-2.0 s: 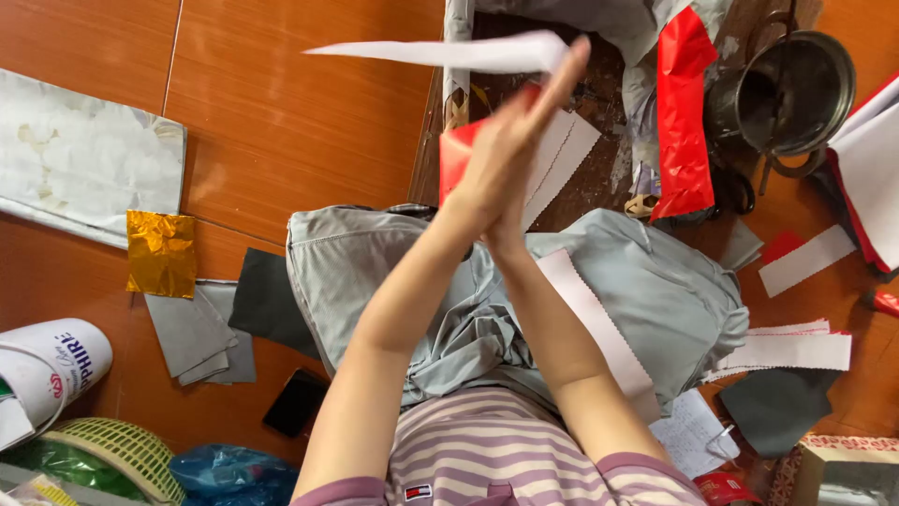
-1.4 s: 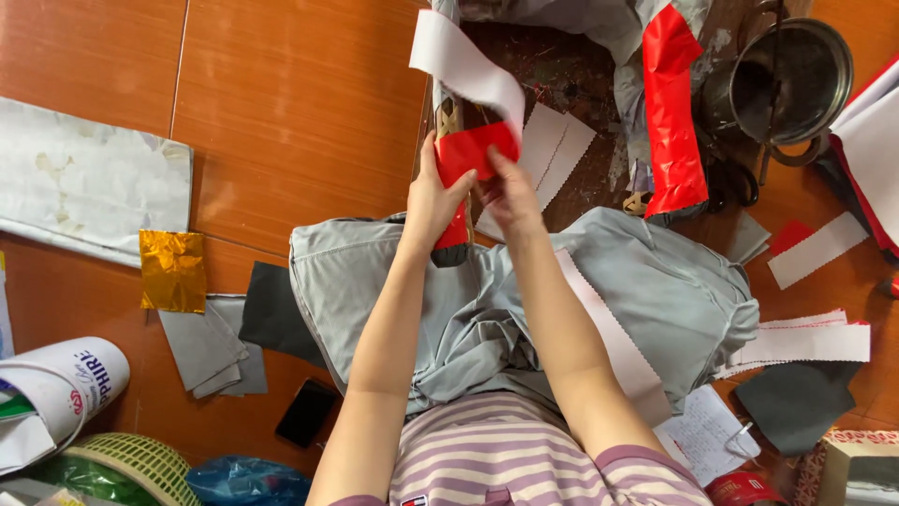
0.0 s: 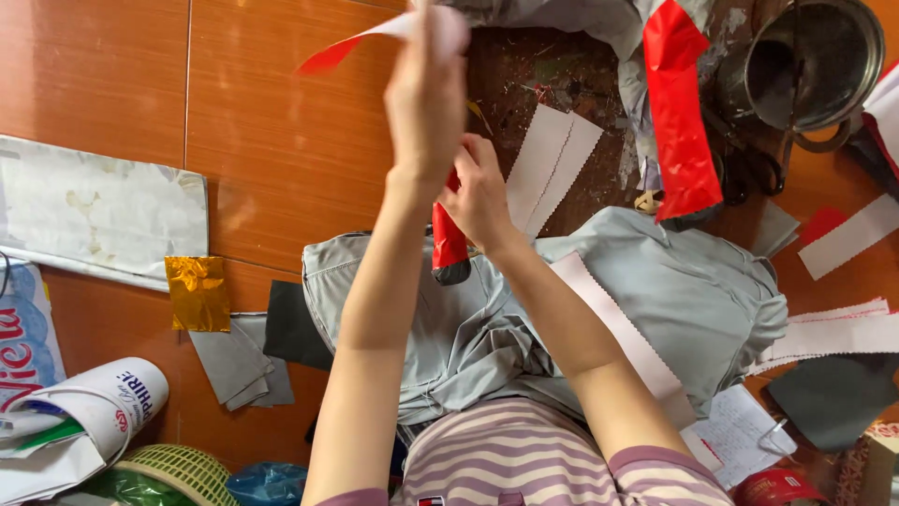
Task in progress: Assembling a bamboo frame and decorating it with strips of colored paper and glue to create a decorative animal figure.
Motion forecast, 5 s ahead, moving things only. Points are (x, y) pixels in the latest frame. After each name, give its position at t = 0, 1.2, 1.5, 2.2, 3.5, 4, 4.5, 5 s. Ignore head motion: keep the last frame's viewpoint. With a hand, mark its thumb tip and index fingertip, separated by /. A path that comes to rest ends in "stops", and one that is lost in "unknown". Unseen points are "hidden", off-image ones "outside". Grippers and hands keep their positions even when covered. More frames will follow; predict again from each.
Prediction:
paper-covered bamboo animal figure: (569, 14) (563, 4) (562, 1) outside outside outside outside outside
red paper strip with white back: (421, 31) (415, 142) (404, 115) (481, 79) (421, 71) (383, 52) (417, 41) (418, 48)
thin glue brush: (794, 91) (794, 91) (794, 91) (794, 91) (785, 100) (757, 58) (547, 65) (439, 92)
left hand: (450, 60)/(415, 4) (473, 178)/(420, 116) (411, 112)/(324, 69) (452, 107)/(428, 82) (422, 48)/(421, 25) (392, 39)/(391, 20) (417, 56)/(403, 1) (417, 71)/(403, 16)
right hand: (430, 175)/(440, 145) (432, 111)/(422, 104) (435, 104)/(441, 86) (470, 106)/(463, 120) (776, 143)/(775, 140) (774, 139)/(782, 135) (605, 136)/(590, 112) (489, 135)/(473, 115)

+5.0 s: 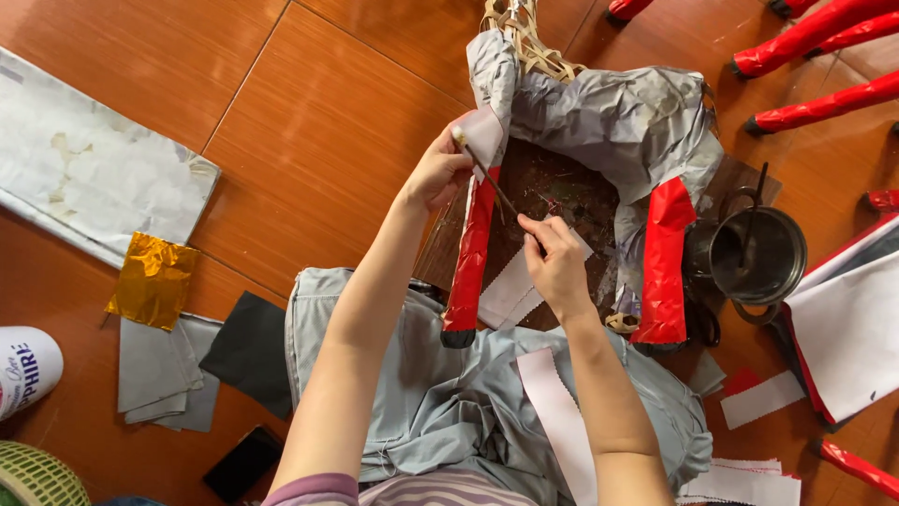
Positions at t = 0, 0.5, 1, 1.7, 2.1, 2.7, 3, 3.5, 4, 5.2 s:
paper-covered bamboo animal figure: (597, 124) (599, 124) (617, 135) (624, 127) (604, 119) (602, 115) (608, 123) (651, 124) (558, 129) (407, 176)
red paper strip with white back: (482, 143) (477, 145) (491, 136) (508, 152) (490, 152) (484, 163) (490, 177) (551, 135) (538, 133) (435, 217)
thin glue brush: (494, 186) (501, 183) (750, 270) (720, 279) stops
left hand: (475, 161)/(478, 116) (473, 162)/(477, 119) (500, 150)/(507, 113) (491, 115)/(512, 116) (504, 158)/(483, 137) (507, 170)/(460, 128) (424, 226)/(402, 212) (479, 255)/(484, 236) (320, 277)/(375, 228) (344, 270)/(360, 260)
right hand: (529, 237)/(521, 216) (542, 233)/(537, 213) (768, 317)/(775, 305) (521, 163)/(515, 165) (521, 166)/(515, 161) (494, 119)/(485, 121) (524, 127)/(476, 139) (541, 196)/(529, 184) (575, 323)/(541, 264) outside

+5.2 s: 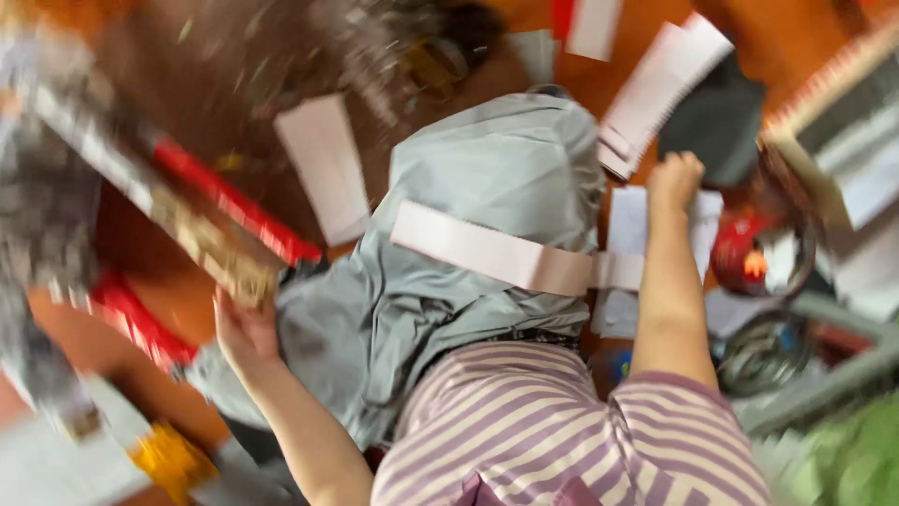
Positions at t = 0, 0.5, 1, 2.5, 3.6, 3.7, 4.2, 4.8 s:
paper-covered bamboo animal figure: (56, 211) (241, 236) (241, 236) (241, 236) (74, 225) (81, 226) (77, 227) (75, 235)
red paper strip with white back: (211, 186) (275, 174) (275, 174) (275, 174) hidden hidden hidden hidden
black paper sheet: hidden hidden (735, 51) (351, 248) (305, 249) (306, 244) (326, 228) (334, 225)
left hand: (214, 299)/(220, 278) (134, 407)/(130, 398) (349, 281)/(362, 262) (318, 272)/(334, 255) (319, 244)/(313, 233) (310, 236)/(310, 224) (292, 225)/(270, 215) (313, 207)/(272, 191)
right hand: (667, 164)/(668, 164) (734, 136)/(744, 140) (760, 41)/(764, 35) (379, 233)/(368, 211) (305, 227)/(314, 214) (301, 225)/(313, 210) (289, 216)/(320, 209) (368, 221)/(357, 206)

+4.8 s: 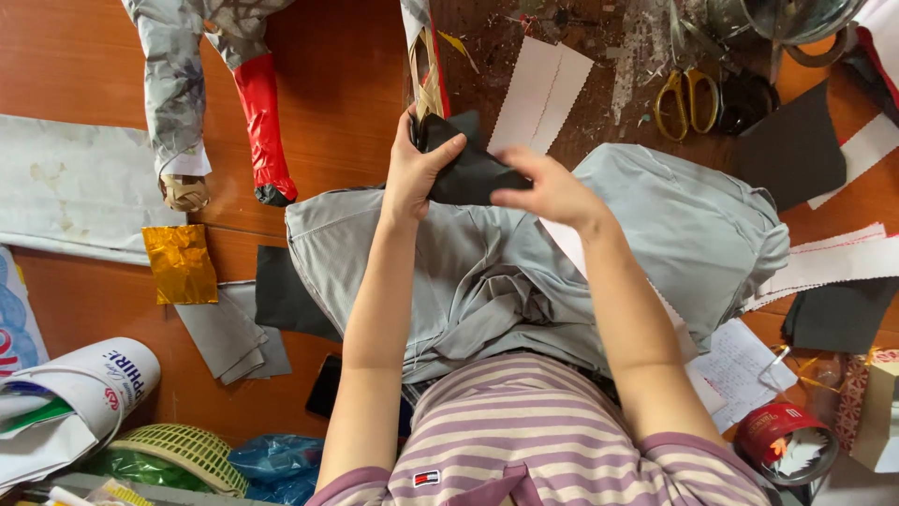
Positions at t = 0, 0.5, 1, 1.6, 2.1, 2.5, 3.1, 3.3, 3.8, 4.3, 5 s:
paper-covered bamboo animal figure: (253, 17) outside (240, 1) (260, 14) outside outside outside outside outside (211, 27) (211, 27)
red paper strip with white back: hidden hidden hidden hidden (439, 51) (435, 32) (436, 36) (435, 28) (444, 37) hidden hidden
black paper sheet: (464, 166) (465, 154) (441, 163) (450, 163) (491, 159) (504, 174) (491, 146) (499, 120) (519, 111) (430, 216) (430, 216)
red paper strip with white back: hidden hidden hidden hidden (616, 285) (627, 244) (754, 160) (821, 12) (836, 53) (740, 177) (574, 138)
left hand: (462, 138)/(428, 97) (461, 131)/(448, 110) (415, 121)/(449, 110) (455, 136)/(453, 122) (455, 126)/(449, 116) (454, 136)/(448, 123) (463, 130)/(453, 126) (462, 126)/(457, 123) (475, 126)/(428, 78) (374, 144)/(368, 133) (412, 169)/(418, 175)
right hand: (498, 183)/(495, 163) (460, 175)/(445, 149) (431, 111)/(455, 57) (431, 64)/outside (591, 230)/(605, 228) (621, 195)/(623, 185) outside outside outside (612, 118)/(583, 58) (497, 195)/(483, 211)

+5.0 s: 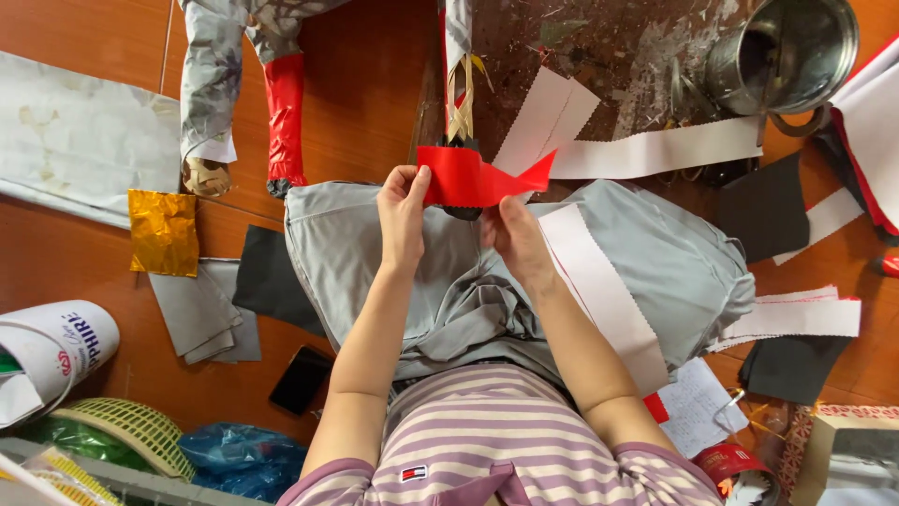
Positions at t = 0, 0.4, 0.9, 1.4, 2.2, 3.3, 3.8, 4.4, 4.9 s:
paper-covered bamboo animal figure: (281, 21) (281, 21) (296, 24) (268, 3) outside outside outside outside outside
black paper sheet: (462, 208) (462, 208) (474, 201) (462, 203) (441, 208) (467, 202) stops
red paper strip with white back: (576, 160) (576, 148) (565, 146) (584, 125) (367, 100) (537, 51) (382, 84) (501, 94) (512, 119)
left hand: (422, 167)/(426, 174) (426, 174)/(425, 172) (467, 178)/(448, 150) (473, 170)/(445, 134) (373, 81)/(327, 37) (474, 161)/(450, 132) (382, 66)/(315, 26) (469, 127)/(455, 120) (467, 138)/(449, 123)
right hand: (499, 203)/(483, 217) (500, 177)/(496, 169) (493, 176)/(493, 167) (457, 144)/(453, 137) (434, 161)/(464, 121) (471, 137)/(461, 143) (446, 126)/(453, 105) (479, 120)/(474, 129) (472, 113)/(470, 118)

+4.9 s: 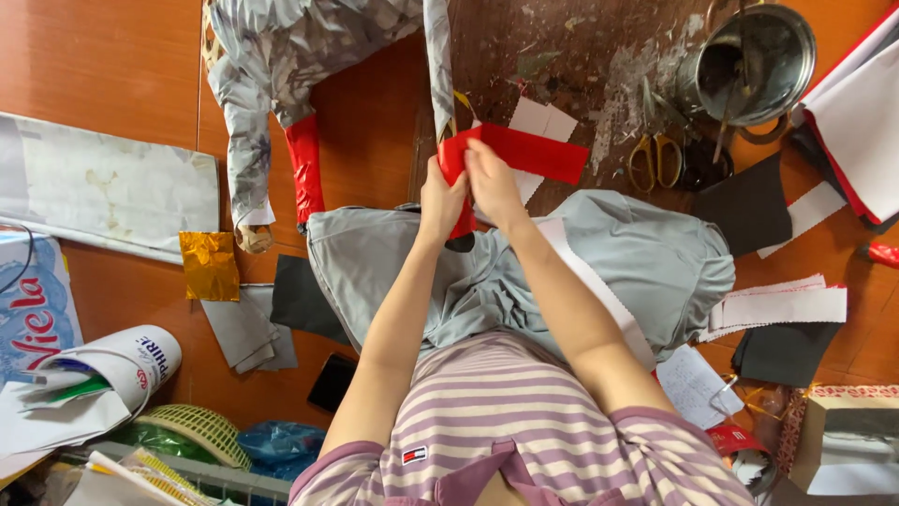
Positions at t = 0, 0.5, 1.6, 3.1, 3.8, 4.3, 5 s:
paper-covered bamboo animal figure: (323, 42) (328, 22) (325, 25) (330, 0) (338, 15) (340, 20) (325, 33)
thin glue brush: (729, 105) (729, 105) (729, 105) (729, 105) (729, 105) (782, 91) (707, 121)
black paper sheet: (461, 242) (466, 239) (459, 250) (464, 244) (475, 256) (468, 256) (467, 252)
red paper strip with white back: (506, 149) (434, 145) (456, 112) (472, 82) (418, 65) (447, 60) (443, 58)
left hand: (465, 170)/(448, 157) (451, 159)/(389, 126) (462, 146)/(442, 129) (464, 93)/(444, 73) (438, 70)/(362, 24) (441, 43)/(448, 25) (430, 46)/(439, 27)
right hand: (468, 148)/(466, 151) (443, 141)/(442, 119) (475, 136)/(473, 145) (485, 90)/(476, 102) (439, 53)/(433, 46) (710, 128)/(728, 117) (701, 171)/(697, 160)

